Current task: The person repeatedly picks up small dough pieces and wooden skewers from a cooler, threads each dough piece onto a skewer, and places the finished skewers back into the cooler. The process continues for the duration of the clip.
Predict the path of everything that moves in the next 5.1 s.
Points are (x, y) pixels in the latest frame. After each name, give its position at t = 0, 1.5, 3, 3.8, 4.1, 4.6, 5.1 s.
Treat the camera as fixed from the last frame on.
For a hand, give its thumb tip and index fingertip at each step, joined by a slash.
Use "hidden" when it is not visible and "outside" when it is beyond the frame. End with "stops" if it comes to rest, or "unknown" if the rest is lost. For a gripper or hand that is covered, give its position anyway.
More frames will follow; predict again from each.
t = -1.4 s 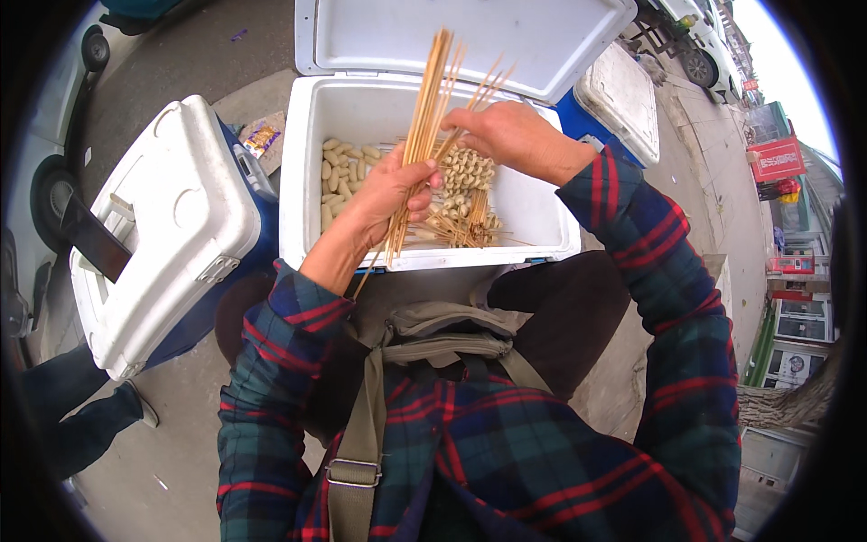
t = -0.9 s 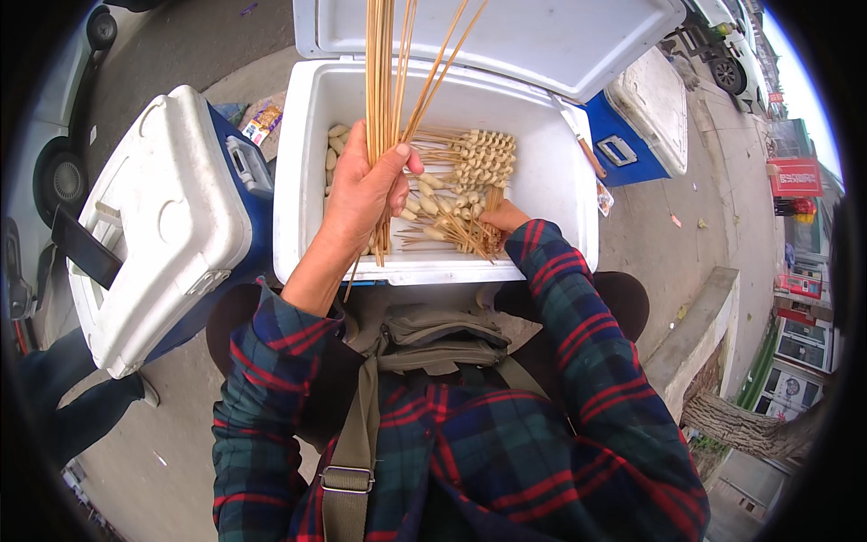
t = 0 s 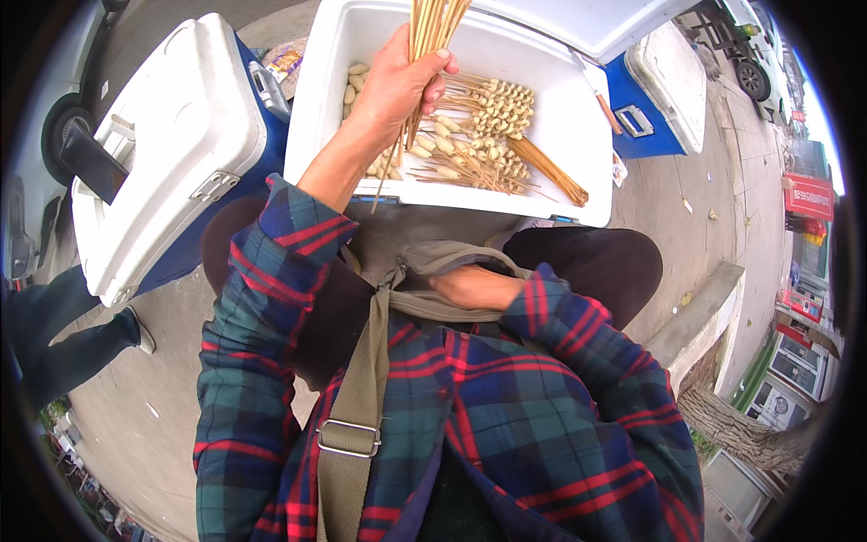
large bundle of wooden skewers: (424, 54) (418, 95) (436, 54) (423, 19) (406, 25) outside outside
handful of silver coins: hidden hidden hidden (434, 274) (373, 213) (237, 167) (158, 144)
left hand: (449, 52)/(446, 43) (443, 41)/(444, 30) (460, 46)/(458, 34) (439, 45)/(435, 30) (422, 44)/(419, 35) (443, 60)/(441, 52) (444, 83)/(443, 74)
right hand: (438, 287)/(431, 281) (450, 287)/(438, 266) (371, 251)/(365, 229) (440, 265)/(425, 254) (384, 177)/(373, 202) (155, 171)/(162, 154) (158, 131)/(167, 141)

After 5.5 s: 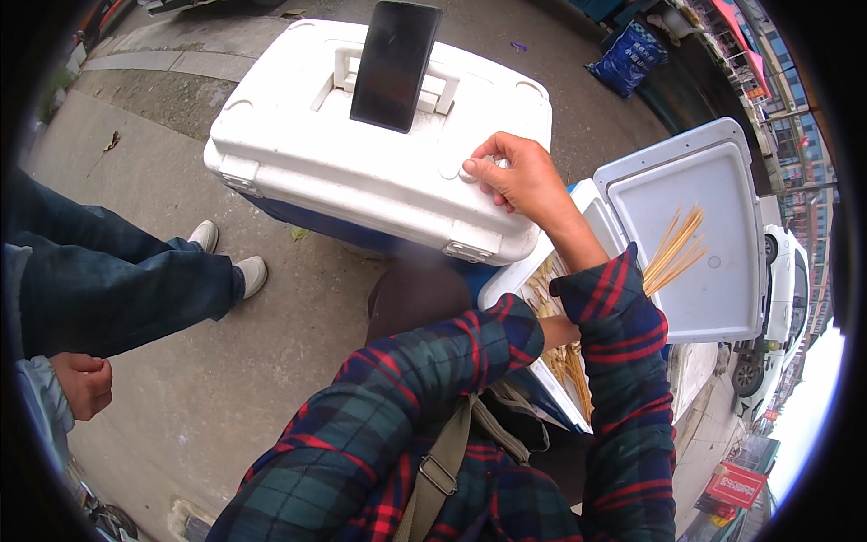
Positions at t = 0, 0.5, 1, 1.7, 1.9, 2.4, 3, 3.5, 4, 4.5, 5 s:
large bundle of wooden skewers: (660, 268) (665, 270) (672, 268) (670, 271) (675, 269) (674, 270) (643, 290) (630, 298) (634, 313) (659, 319) (660, 305)
handful of silver coins: (485, 168) (488, 171) (522, 179) (499, 172) (525, 178) (516, 176) (471, 169) hidden hidden hidden hidden
left hand: (607, 322)/(608, 313) (610, 324)/(611, 315) (614, 325)/(617, 315) (614, 326)/(617, 317) (616, 327)/(619, 317) (618, 330)/(621, 321) (631, 314)/(635, 303) (627, 314)/(627, 306) (623, 333)/(626, 331) (612, 307)/(609, 340) (597, 280)/(609, 303)
right hand: (474, 166)/(479, 166) (485, 169)/(480, 160) (527, 174)/(502, 166) (490, 172)/(493, 177) (518, 154)/(504, 164) (502, 174)/(503, 175) (581, 402)/(570, 406) (495, 428)/(493, 425) (649, 330)/(631, 317) (682, 300)/(672, 301) (676, 290)/(660, 289)

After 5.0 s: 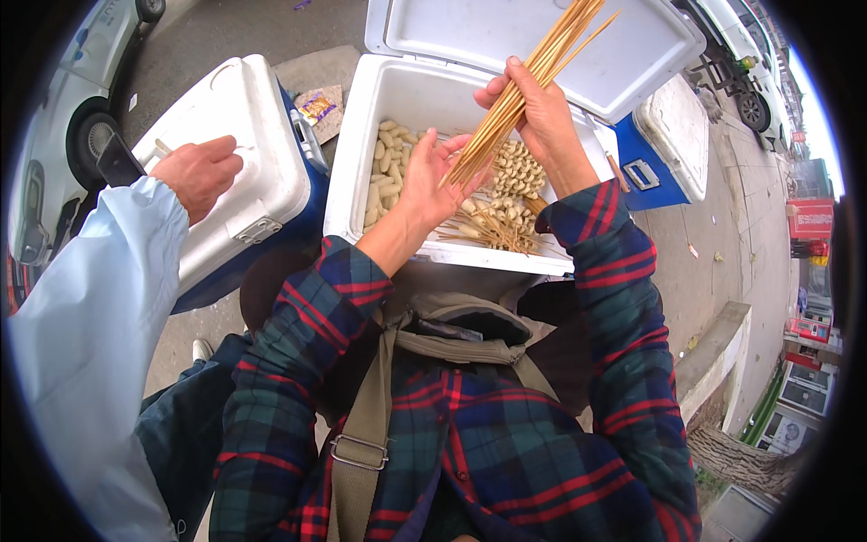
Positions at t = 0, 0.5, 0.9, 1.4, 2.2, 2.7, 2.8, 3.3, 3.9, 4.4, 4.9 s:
large bundle of wooden skewers: (522, 92) (557, 142) (592, 159) (583, 158) (550, 154) (534, 161) (540, 160) (528, 158) (542, 153) (533, 167) (528, 164)
pale oblong dough piece: hidden hidden hidden hidden (435, 111) (418, 101) (430, 104) (444, 107) (428, 99) (414, 94) (422, 98)
single wooden skewer: hidden hidden hidden hidden hidden hidden hidden (481, 135) (483, 138) (472, 152) (471, 151)
left hand: (431, 131)/(471, 138) (417, 135)/(419, 134) (398, 165)/(400, 159) (388, 152)/(389, 148) (425, 95)/(440, 96) (406, 82)/(423, 83) (427, 83)/(438, 87) (461, 96)/(460, 99) (417, 81)/(434, 83) (395, 80)/(414, 79) (403, 83)/(421, 85)
right hand: (512, 62)/(498, 78) (546, 138)/(534, 147) (582, 157)/(572, 148) (573, 165)/(559, 160) (535, 182)/(519, 176) (523, 194)/(513, 190) (524, 192)/(514, 188) (518, 183)/(510, 178) (520, 185)/(514, 173) (513, 204)/(509, 186) (511, 201)/(506, 184)

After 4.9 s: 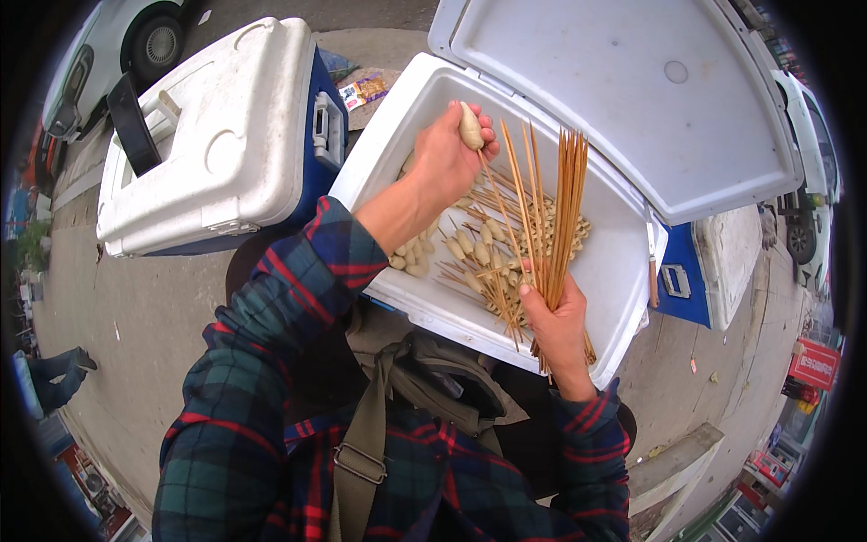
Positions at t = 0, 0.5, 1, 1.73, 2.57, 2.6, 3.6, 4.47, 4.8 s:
large bundle of wooden skewers: (561, 251) (568, 247) (572, 240) (609, 244) (630, 244) (632, 246) (655, 261) (612, 253) (583, 256)
pale oblong dough piece: (470, 126) (487, 143) (510, 177) hidden hidden hidden hidden hidden hidden
pale oblong dough piece: hidden hidden hidden hidden hidden hidden hidden (505, 154) (511, 184)
single wooden skewer: (503, 210) (510, 212) (518, 221) hidden hidden hidden hidden hidden hidden
single wooden skewer: hidden hidden hidden hidden hidden hidden hidden (573, 209) (546, 213)
left hand: (453, 101)/(474, 111) (474, 119)/(493, 132) (502, 155)/(521, 173) (447, 245)/(439, 256) (456, 201)/(459, 201) (452, 203)/(455, 203) (461, 187)/(460, 184) (498, 169)/(506, 152) (513, 168)/(529, 174)
right hand: (523, 286)/(527, 263) (527, 281)/(531, 259) (526, 273)/(530, 253) (590, 265)/(583, 265) (602, 266)/(594, 264) (604, 266)/(595, 263) (629, 273)/(615, 266) (581, 272)/(577, 247) (558, 280)/(557, 250)

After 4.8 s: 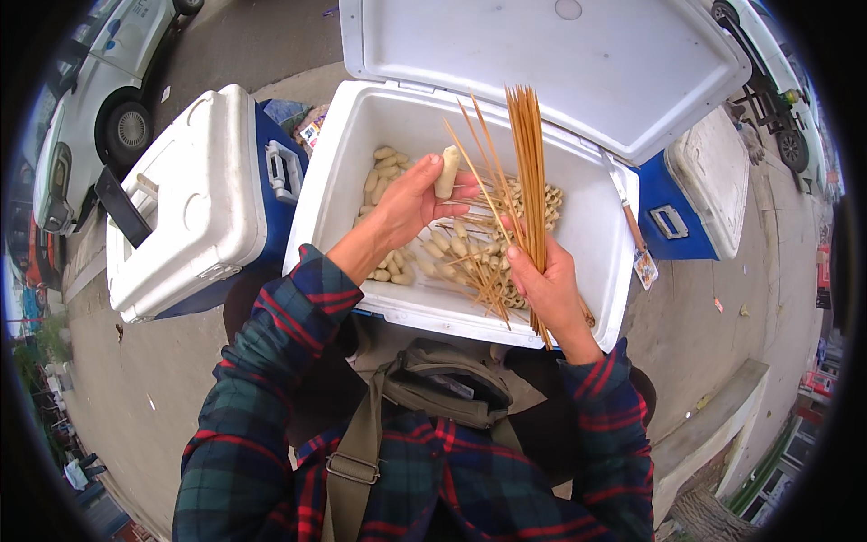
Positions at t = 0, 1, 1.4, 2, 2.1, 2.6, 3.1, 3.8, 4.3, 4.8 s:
large bundle of wooden skewers: (531, 217) (521, 231) (518, 236) (513, 235) (511, 234) (509, 235) (506, 212) (470, 271) (562, 215) (518, 232)
pale oblong dough piece: (447, 172) (417, 132) (425, 141) (420, 152) (417, 151) (426, 158) (458, 190) (433, 264) (449, 268) (449, 268)
single wooden skewer: (481, 187) (453, 205) (451, 206) (448, 212) (446, 211) (449, 213) (461, 216) (458, 282) (476, 279) hidden
left hand: (442, 156)/(463, 158) (397, 119)/(412, 113) (404, 129)/(418, 124) (386, 124)/(412, 129) (382, 125)/(407, 132) (390, 133)/(413, 141) (426, 159)/(449, 172) (393, 163)/(396, 162) (405, 207)/(408, 202) (410, 147)/(426, 142)
right hand: (510, 247)/(505, 219) (493, 274)/(487, 245) (487, 272)/(484, 243) (488, 271)/(481, 243) (487, 273)/(480, 245) (485, 271)/(480, 242) (480, 251)/(476, 224) (477, 294)/(474, 290) (541, 238)/(531, 234) (503, 266)/(501, 245)

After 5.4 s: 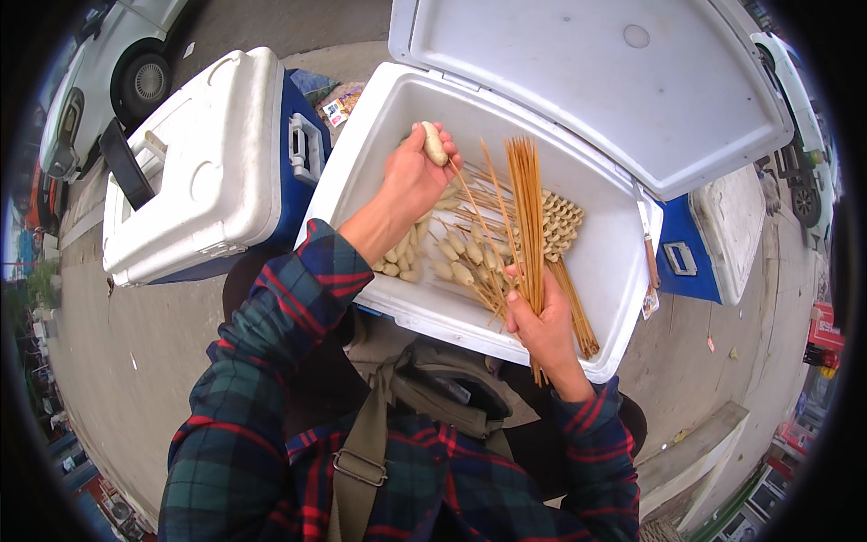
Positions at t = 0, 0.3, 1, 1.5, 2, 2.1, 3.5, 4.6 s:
large bundle of wooden skewers: (531, 257) (527, 259) (524, 248) (522, 229) (576, 254) (569, 261) (574, 251) (541, 257)
pale oblong dough piece: (433, 144) (439, 144) (456, 165) (479, 187) (536, 211) (530, 226) hidden hidden
single wooden skewer: (480, 220) (477, 221) (480, 221) (490, 226) (552, 251) (550, 263) hidden hidden
single wooden skewer: hidden hidden hidden hidden hidden hidden (549, 225) (481, 207)
left hand: (416, 123)/(438, 128) (421, 123)/(441, 129) (444, 149)/(462, 154) (465, 167)/(489, 172) (440, 236)/(446, 226) (440, 237)/(449, 232) (440, 205)/(445, 198) (419, 122)/(447, 126)
right hand: (511, 293)/(509, 272) (507, 295)/(506, 275) (502, 280)/(502, 260) (503, 263)/(499, 247) (566, 273)/(561, 276) (562, 280)/(558, 287) (562, 265)/(558, 269) (514, 291)/(518, 273)

